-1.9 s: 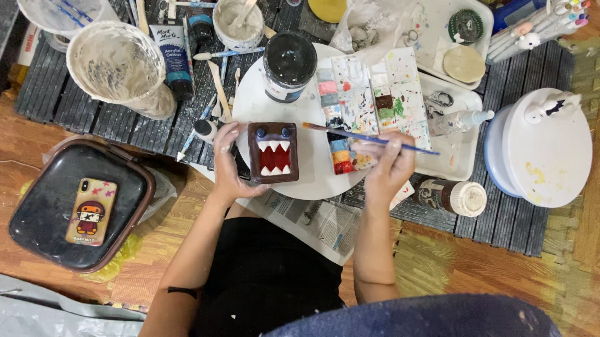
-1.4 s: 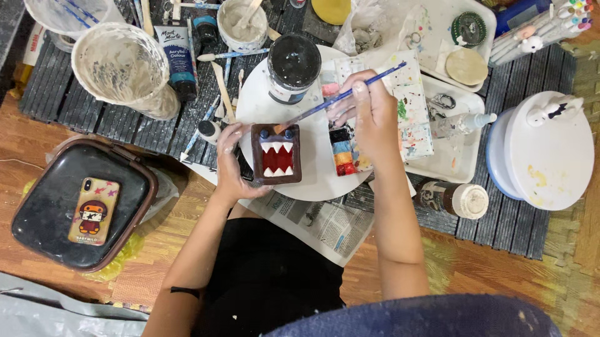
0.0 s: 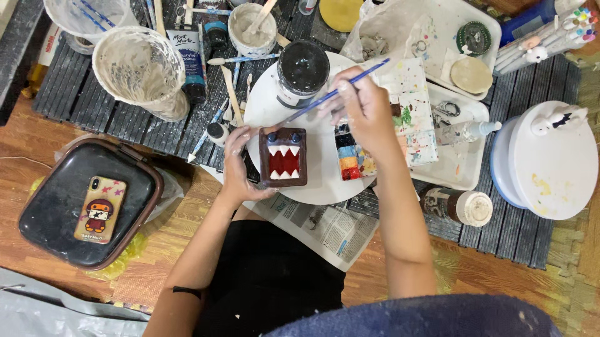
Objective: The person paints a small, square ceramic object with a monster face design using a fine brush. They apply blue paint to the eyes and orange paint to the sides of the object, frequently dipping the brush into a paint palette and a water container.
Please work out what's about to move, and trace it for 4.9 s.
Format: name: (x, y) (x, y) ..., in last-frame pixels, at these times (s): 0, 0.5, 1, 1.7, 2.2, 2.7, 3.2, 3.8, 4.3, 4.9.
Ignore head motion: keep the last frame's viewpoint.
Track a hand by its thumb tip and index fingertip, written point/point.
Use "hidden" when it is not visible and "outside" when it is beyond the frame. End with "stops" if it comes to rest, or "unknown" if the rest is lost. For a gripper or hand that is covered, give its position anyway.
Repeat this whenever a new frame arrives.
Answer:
brown ceramic monster-face cube: (283, 157) (282, 157) (283, 158) (283, 158) (282, 157) (285, 158) (293, 163) (297, 165) stops
blue-handled paintbrush with orange bristles: (327, 95) (332, 95) (309, 73) (291, 125) (303, 147) (342, 106) (379, 140) (393, 128) (397, 110) (400, 110)
left hand: (278, 184)/(248, 134) (277, 185)/(248, 135) (279, 185)/(247, 137) (279, 184)/(249, 136) (280, 182)/(249, 135) (286, 185)/(248, 133) (293, 190)/(263, 146) (287, 192)/(277, 157) (285, 189)/(281, 167) (286, 188)/(281, 163)
right hand: (342, 81)/(334, 87) (347, 80)/(335, 88) (315, 65)/(307, 70) (277, 126)/(284, 119) (296, 148)/(299, 141) (357, 94)/(348, 99) (408, 136)/(396, 134) (400, 120)/(388, 123) (401, 99)/(390, 108) (405, 104)/(388, 109)

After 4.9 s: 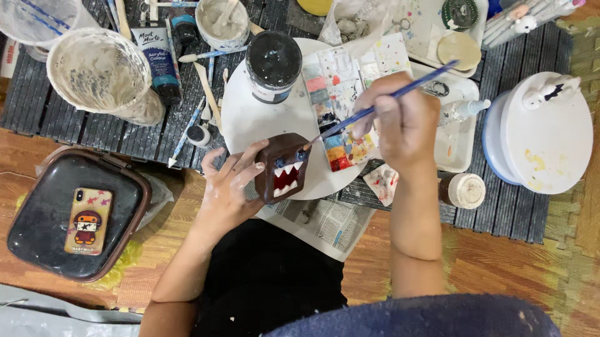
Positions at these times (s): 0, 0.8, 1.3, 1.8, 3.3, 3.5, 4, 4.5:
brown ceramic monster-face cube: (282, 168) (277, 168) (282, 170) (285, 171) (274, 160) stops
blue-handled paintbrush with orange bristles: (381, 104) (368, 159) (359, 162) (371, 157) (366, 165) (366, 165) (342, 185) (323, 201)
left hand: (270, 190)/(259, 167) (271, 187)/(248, 163) (264, 190)/(256, 172) (270, 193)/(263, 171) (280, 189)/(242, 140) (279, 191)/(241, 136) stops
right hand: (385, 97)/(369, 102) (404, 157)/(390, 156) (393, 161)/(379, 155) (396, 155)/(386, 150) (382, 165)/(385, 162) (378, 166)/(382, 162) (354, 202)/(354, 189) (325, 206)/(331, 204)

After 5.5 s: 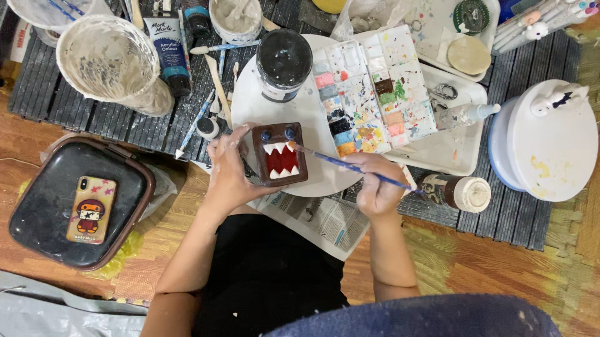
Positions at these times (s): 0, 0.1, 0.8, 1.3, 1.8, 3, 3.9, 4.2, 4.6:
blue-handled paintbrush with orange bristles: (355, 168) (368, 166) (360, 162) (364, 154) (361, 155) (319, 181) (346, 174) (347, 179) (358, 176)
right hand: (369, 168)/(368, 164) (382, 169)/(381, 162) (371, 164)/(370, 154) (383, 155)/(380, 148) (379, 152)/(376, 148) (312, 172)/(317, 176) (353, 176)/(352, 167) (360, 182)/(355, 175) (379, 179)/(369, 171)

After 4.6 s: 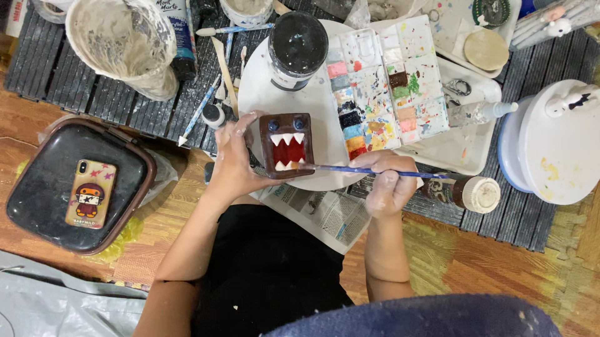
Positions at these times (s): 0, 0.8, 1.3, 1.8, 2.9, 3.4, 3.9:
blue-handled paintbrush with orange bristles: (367, 170) (408, 153) (440, 62) (439, 65) (365, 196) (342, 191) (347, 190)
right hand: (389, 174)/(378, 165) (441, 151)/(430, 148) (454, 65)/(456, 63) (454, 68)/(454, 70) (374, 208)/(376, 197) (334, 191)/(344, 186) (346, 181)/(350, 182)

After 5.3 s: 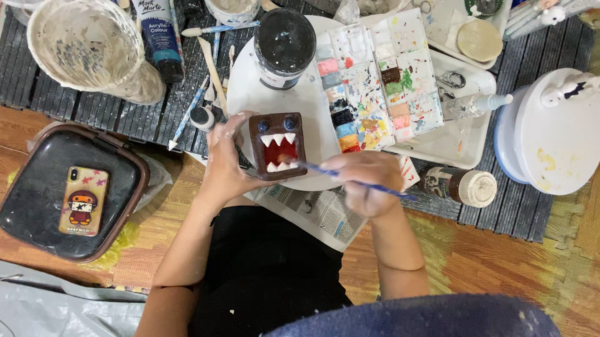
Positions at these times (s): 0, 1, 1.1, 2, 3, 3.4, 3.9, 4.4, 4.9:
blue-handled paintbrush with orange bristles: (343, 178) (354, 196) (342, 196) (373, 191) (359, 157) (297, 89) (301, 76) (255, 69) (291, 55)
left hand: (282, 178)/(245, 114) (282, 178)/(234, 115) (280, 177)/(234, 113) (280, 178)/(234, 111) (278, 179)/(231, 114) (277, 181)/(227, 116) (275, 181)/(222, 113) stops
right hand: (343, 170)/(342, 171) (378, 199)/(375, 191) (366, 195)/(362, 190) (396, 193)/(391, 186) (378, 153)/(368, 150) (291, 78)/(286, 85) (294, 58)/(287, 69) (242, 63)/(246, 67) (278, 43)/(276, 54)

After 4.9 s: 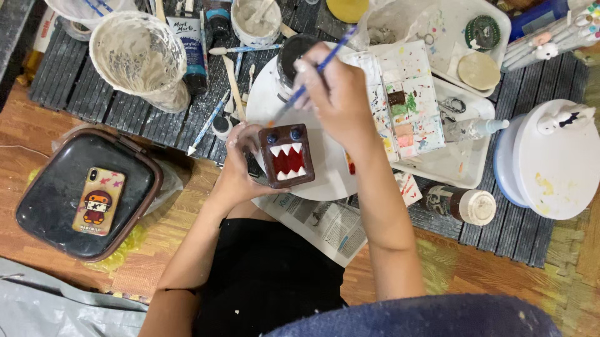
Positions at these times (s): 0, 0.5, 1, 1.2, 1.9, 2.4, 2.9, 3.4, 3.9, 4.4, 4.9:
brown ceramic monster-face cube: (286, 155) (285, 154) (280, 152) (284, 155) (297, 154) (300, 150) (299, 147) (296, 148) stops
blue-handled paintbrush with orange bristles: (313, 75) (385, 105) (407, 184) (407, 184) (412, 169) (426, 156) (432, 93) (427, 87) (421, 161) (353, 212) (364, 210)
left hand: (287, 191)/(247, 123) (287, 190)/(245, 121) (279, 188)/(248, 118) (282, 190)/(257, 128) (314, 180)/(276, 132) (321, 172)/(278, 127) (321, 179)/(265, 125) (321, 179)/(269, 130) stops
right hand: (302, 64)/(299, 73) (394, 92)/(390, 92) (414, 183)/(416, 184) (415, 186)/(417, 185) (424, 182)/(421, 176) (430, 162)/(434, 160) (440, 97)/(436, 91) (432, 90)/(431, 86) (433, 162)/(425, 159) (357, 216)/(355, 213) (366, 217)/(359, 207)

